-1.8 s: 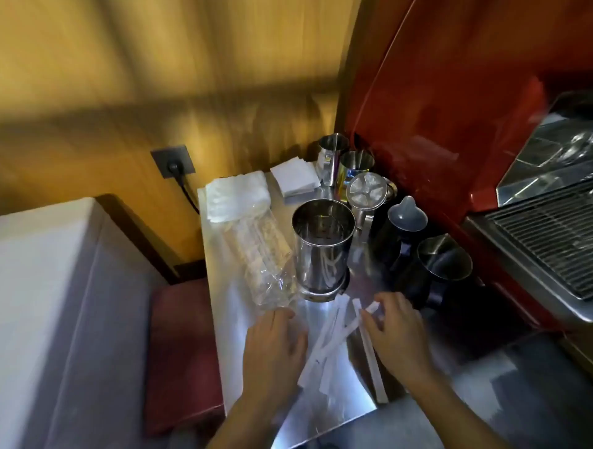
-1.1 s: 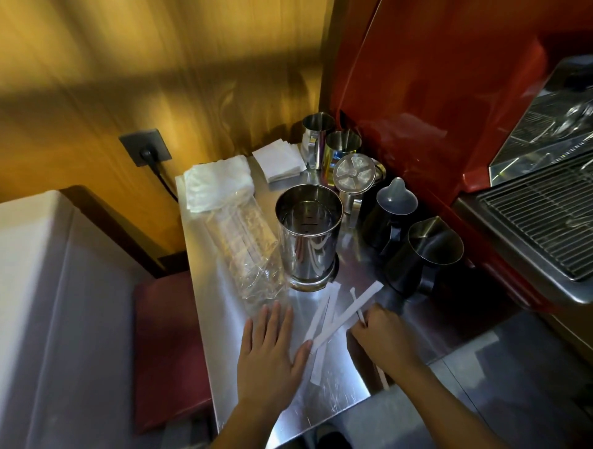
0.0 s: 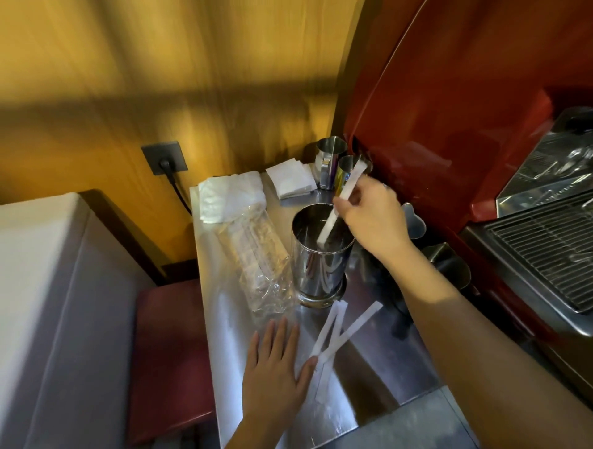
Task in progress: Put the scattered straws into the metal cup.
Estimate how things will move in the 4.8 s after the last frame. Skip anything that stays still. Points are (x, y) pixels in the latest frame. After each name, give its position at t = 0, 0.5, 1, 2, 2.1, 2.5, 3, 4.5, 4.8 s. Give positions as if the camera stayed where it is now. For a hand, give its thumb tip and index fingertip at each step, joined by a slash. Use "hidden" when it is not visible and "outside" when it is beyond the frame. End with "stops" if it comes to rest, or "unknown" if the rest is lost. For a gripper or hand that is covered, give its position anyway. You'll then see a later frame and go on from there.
paper-wrapped straw: (341, 202) (319, 235) (319, 235) (319, 235) (319, 235) (319, 235) hidden hidden hidden
pair of paper-wrapped straws: (335, 345) (335, 345) (335, 349) (338, 253) (366, 209) (331, 220) (318, 232) stops
paper-wrapped straw: (322, 339) (322, 339) (322, 339) (322, 339) (322, 339) (322, 339) (312, 346) (320, 228) (321, 233)
left hand: (310, 354)/(294, 338) (310, 352)/(293, 335) (293, 350)/(288, 329) (286, 357)/(282, 333) (290, 358)/(285, 332) (293, 345)/(286, 335) (294, 359)/(286, 335) (294, 346)/(287, 335) (295, 344)/(288, 336)
right hand: (335, 195)/(343, 192) (344, 293)/(340, 286) (341, 336)/(326, 331) (328, 255)/(336, 263) (346, 210)/(353, 227) (329, 205)/(339, 218) (317, 321)/(316, 319) (335, 214)/(339, 220) (317, 206)/(316, 211)

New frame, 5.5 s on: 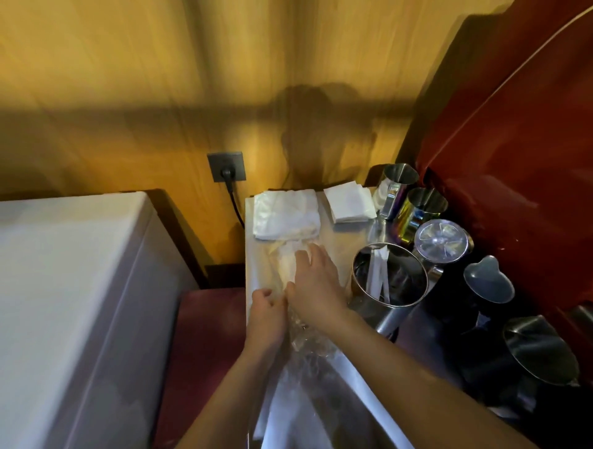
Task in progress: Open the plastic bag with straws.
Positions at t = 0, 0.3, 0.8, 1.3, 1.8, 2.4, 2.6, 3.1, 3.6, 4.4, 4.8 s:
clear plastic bag: (296, 287) (304, 289) (299, 297) (279, 290) (274, 320) (296, 321) (304, 333) (306, 359) (305, 308) (285, 226) (262, 255)
bundle of paper-wrapped straws: (290, 270) (299, 274) (292, 280) (272, 286) (266, 315) (270, 339) (288, 346) (291, 397) (309, 363) (333, 318) (306, 310)
left hand: (284, 292)/(274, 288) (294, 285)/(287, 293) (295, 278)/(307, 292) (269, 296)/(290, 294) (208, 293)/(256, 297) (270, 351)/(272, 332) (271, 345)/(263, 342) (315, 286)/(297, 272) (276, 268)/(293, 239) (168, 233)/(157, 216) (311, 278)/(301, 254)
right hand: (292, 277)/(298, 248) (300, 291)/(322, 263) (303, 274)/(306, 268) (289, 293)/(291, 296) (311, 267)/(309, 268) (296, 261)/(315, 275) (291, 262)/(317, 272) (279, 271)/(308, 282) (293, 248)/(284, 240) (323, 226)/(322, 230) (298, 258)/(300, 258)

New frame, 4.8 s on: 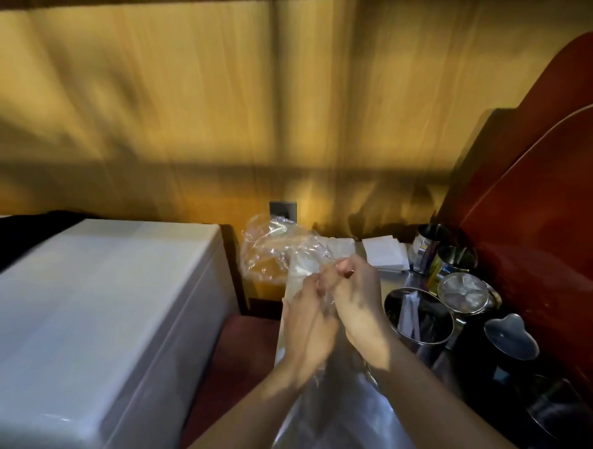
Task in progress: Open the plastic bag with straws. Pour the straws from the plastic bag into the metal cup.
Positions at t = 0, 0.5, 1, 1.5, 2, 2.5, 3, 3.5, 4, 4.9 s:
clear plastic bag: (298, 268) (262, 217) (280, 222) (366, 175) (408, 170) (414, 178) (412, 178) (373, 181) (335, 222) (353, 222)
bundle of paper-wrapped straws: (324, 312) (289, 285) (315, 286) (441, 285) (504, 281) (518, 281) (491, 291) (431, 285) (404, 283) (388, 263)
left hand: (334, 295)/(329, 276) (255, 218)/(261, 220) (250, 229)/(257, 228) (338, 247)/(344, 245) (390, 242)/(394, 238) (402, 272)/(403, 265) (388, 250)/(391, 245) (348, 238)/(350, 238) (366, 277)/(354, 268) (330, 268)/(339, 265)
right hand: (325, 276)/(326, 276) (344, 284)/(351, 288) (378, 252)/(379, 250) (519, 221)/(525, 221) outside outside outside (507, 220)/(516, 226) (414, 182)/(422, 189) (426, 188)/(426, 196)

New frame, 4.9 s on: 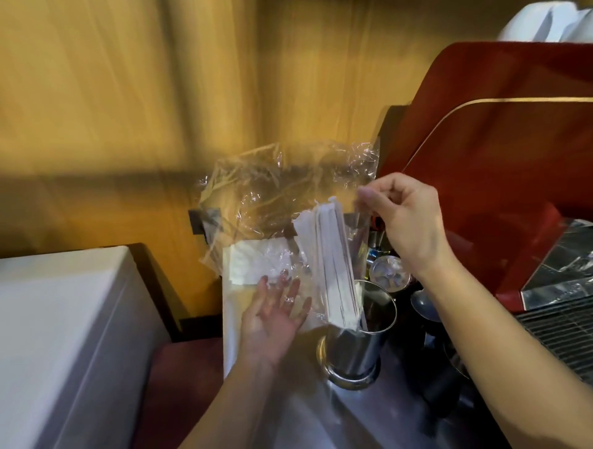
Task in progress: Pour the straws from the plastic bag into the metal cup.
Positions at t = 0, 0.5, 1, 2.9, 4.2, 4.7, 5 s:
clear plastic bag: (289, 227) (289, 244) (295, 237) hidden (409, 218) (408, 229) (410, 231)
bundle of paper-wrapped straws: (329, 264) (307, 296) (324, 298) hidden (444, 288) (437, 291) (437, 288)
left hand: (271, 277)/(280, 273) (244, 284)/(257, 273) (248, 280)/(263, 266) unknown
right hand: (356, 186)/(358, 195) (351, 200)/(347, 208) (390, 189)/(386, 194) unknown

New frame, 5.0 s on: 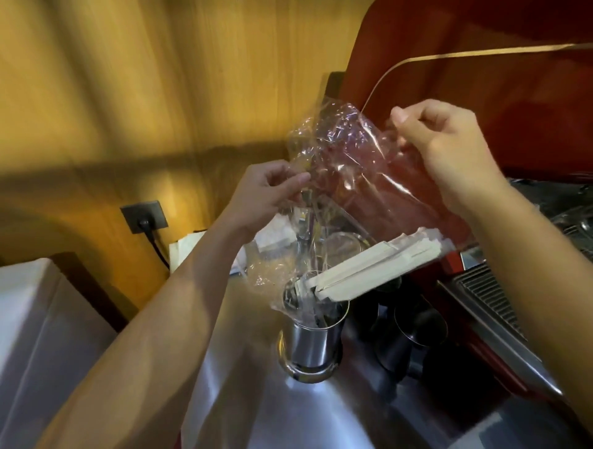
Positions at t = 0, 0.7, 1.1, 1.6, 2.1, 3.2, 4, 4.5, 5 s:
clear plastic bag: (347, 208) (330, 203) (302, 215) (319, 176) (324, 154) (327, 174) (340, 136) (300, 84) (213, 149)
bundle of paper-wrapped straws: (378, 265) (361, 254) (342, 260) (352, 232) (355, 233) (337, 265) (322, 299) stops
left hand: (309, 177)/(310, 183) (281, 180)/(283, 189) (255, 204)/(254, 208) (242, 158)/(240, 166) (238, 141)/(236, 152) (249, 232)/(240, 224) (263, 191)/(275, 193) (222, 158)/(225, 158) (145, 189)/(154, 201)
right hand: (391, 111)/(392, 131) (413, 223)/(408, 218) (380, 204)/(378, 207) (421, 138)/(421, 151) (441, 110)/(433, 130) (393, 213)/(390, 208) (401, 134)/(396, 141) (397, 73)/(399, 75) (301, 109)/(298, 111)

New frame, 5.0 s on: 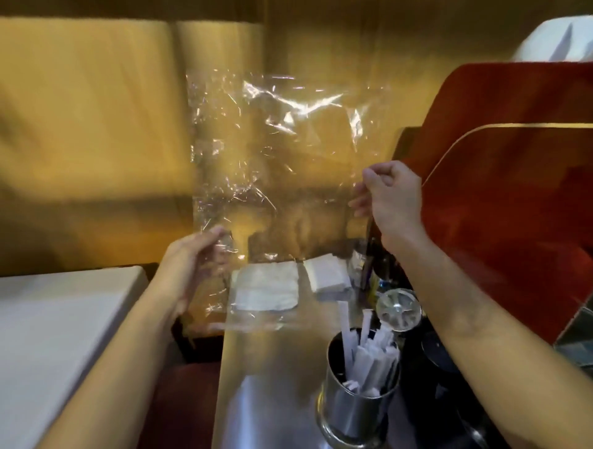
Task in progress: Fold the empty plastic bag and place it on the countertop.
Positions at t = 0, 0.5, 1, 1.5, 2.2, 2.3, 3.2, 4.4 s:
clear plastic bag: (283, 199) (219, 213) (237, 178) (215, 270) (207, 281) (205, 280) (227, 304) (221, 320)
left hand: (223, 228)/(228, 239) (154, 258)/(140, 267) (173, 223)/(163, 228) (152, 259)/(157, 269) (130, 286)/(138, 284) (130, 296)/(136, 297) (163, 320)/(155, 309) (182, 281)/(232, 302)
right hand: (368, 169)/(365, 170) (300, 162)/(300, 167) (322, 128)/(321, 132) (276, 202)/(276, 207) (288, 259)/(281, 259) (293, 262)/(286, 264) (283, 268)/(281, 230) (253, 291)/(251, 283)

